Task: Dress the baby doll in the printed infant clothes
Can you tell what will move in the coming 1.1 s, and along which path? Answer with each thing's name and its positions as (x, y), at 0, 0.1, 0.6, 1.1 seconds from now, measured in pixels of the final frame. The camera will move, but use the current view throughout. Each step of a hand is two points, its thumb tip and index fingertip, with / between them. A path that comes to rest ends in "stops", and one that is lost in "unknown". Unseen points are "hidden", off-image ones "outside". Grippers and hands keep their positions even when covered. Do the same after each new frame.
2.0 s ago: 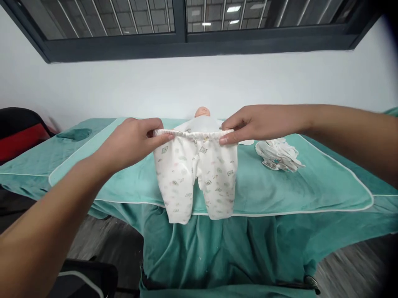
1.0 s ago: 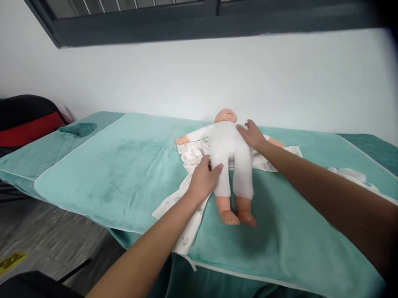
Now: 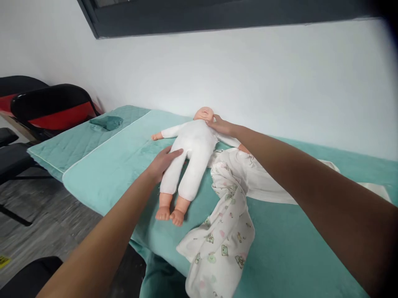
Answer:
white baby shirt with green animal print: (233, 184) (233, 184) (264, 190) outside
left hand: (183, 149)/(181, 146) (180, 157)/(173, 140) (243, 235)/(256, 232) (330, 259)/(345, 251)
right hand: (207, 120)/(210, 117) (225, 122)/(225, 128) (299, 176)/(293, 175) outside

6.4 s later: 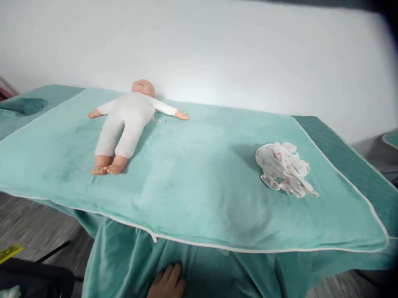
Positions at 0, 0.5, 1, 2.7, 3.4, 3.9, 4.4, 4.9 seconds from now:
white wrap shirt with teal print: (281, 166) (281, 166) (278, 163) (146, 166) (143, 165) (173, 173) (212, 179) (215, 156)
white baby pants with teal print: (287, 172) (287, 172) (283, 165) hidden (284, 171) (283, 181) (311, 198) (311, 198)

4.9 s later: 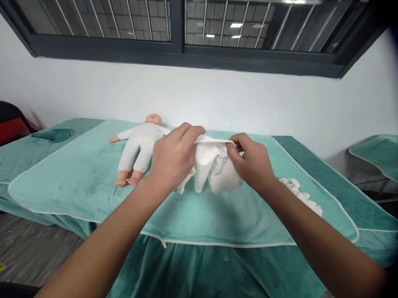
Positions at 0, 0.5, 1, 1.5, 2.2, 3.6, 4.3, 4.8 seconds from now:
white wrap shirt with teal print: (211, 164) (206, 168) (206, 181) (204, 182) (206, 169) (204, 170) stops
left hand: (187, 141)/(201, 134) (160, 151)/(169, 139) (178, 160)/(181, 154) (193, 162)/(190, 158) (196, 151)/(190, 145) (199, 153)/(191, 148) (198, 156)/(191, 150) (200, 162)/(193, 155)
right hand: (231, 146)/(229, 147) (255, 154)/(247, 147) (237, 158)/(233, 152) (213, 162)/(216, 158) (215, 156)/(222, 150) (210, 154)/(217, 148) (207, 156)/(208, 151) (204, 162)/(209, 155)

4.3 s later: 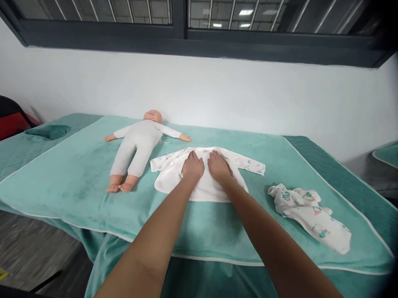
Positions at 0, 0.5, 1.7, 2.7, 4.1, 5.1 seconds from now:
left hand: (200, 158)/(193, 151) (202, 165)/(195, 157) (191, 202)/(189, 204) stops
right hand: (210, 159)/(211, 153) (207, 166)/(212, 158) (248, 203)/(243, 199) (245, 173)/(246, 177) (265, 161)/(262, 155) (250, 164)/(245, 157)

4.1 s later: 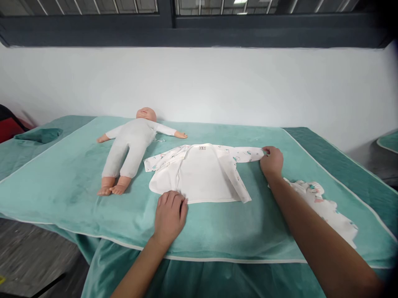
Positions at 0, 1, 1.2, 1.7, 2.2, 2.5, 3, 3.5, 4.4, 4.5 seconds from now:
white wrap shirt with teal print: (203, 174) (203, 174) (202, 174) (196, 178) (198, 176) (200, 176) (195, 177) (193, 178) (190, 180) (190, 180)
left hand: (185, 201)/(185, 202) (185, 202)/(184, 203) (184, 202)/(185, 203) (159, 185)/(154, 177) (185, 192)/(190, 180) (188, 194)/(192, 189) (153, 189)/(150, 183) (173, 193)/(178, 185) (180, 197)/(179, 201) (179, 197)/(178, 202)
right hand: (264, 155)/(261, 149) (248, 159)/(242, 152) (223, 156)/(220, 147) (187, 158)/(179, 155) (194, 153)/(191, 150) (196, 154)/(191, 151) (186, 154)/(187, 145) (181, 160)/(178, 150) (191, 162)/(195, 152) (198, 162)/(203, 152)

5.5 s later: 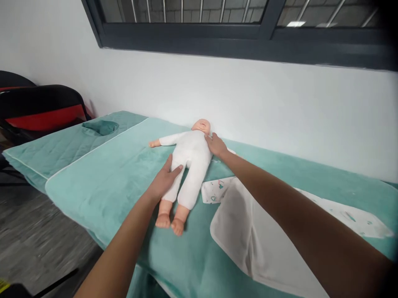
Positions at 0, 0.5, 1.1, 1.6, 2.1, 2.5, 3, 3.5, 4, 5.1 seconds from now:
baby doll with white cloth body: (192, 151) (228, 168) (331, 228) (320, 232) (329, 237) (315, 233) (309, 230) (300, 217) (299, 213) (283, 203)
white wrap shirt with teal print: (267, 236) (267, 236) (267, 236) (267, 236) (263, 231) (256, 226) (267, 241) (257, 227) (262, 226) (295, 216)
left hand: (183, 165)/(177, 155) (224, 177)/(219, 165) (342, 262)/(301, 218) (318, 245)/(291, 218) (254, 198)/(251, 195) (236, 189)/(233, 188) (269, 201)/(264, 202) (251, 191)/(245, 188) (255, 193)/(250, 191) (310, 169)/(309, 175)
right hand: (205, 134)/(209, 135) (228, 135)/(226, 137) (313, 175)/(310, 165) (249, 194)/(249, 187) (275, 187)/(267, 181) (269, 190)/(265, 187) (269, 187)/(264, 188) (346, 187)/(336, 193) (340, 195)/(325, 193) (335, 204)/(318, 183)

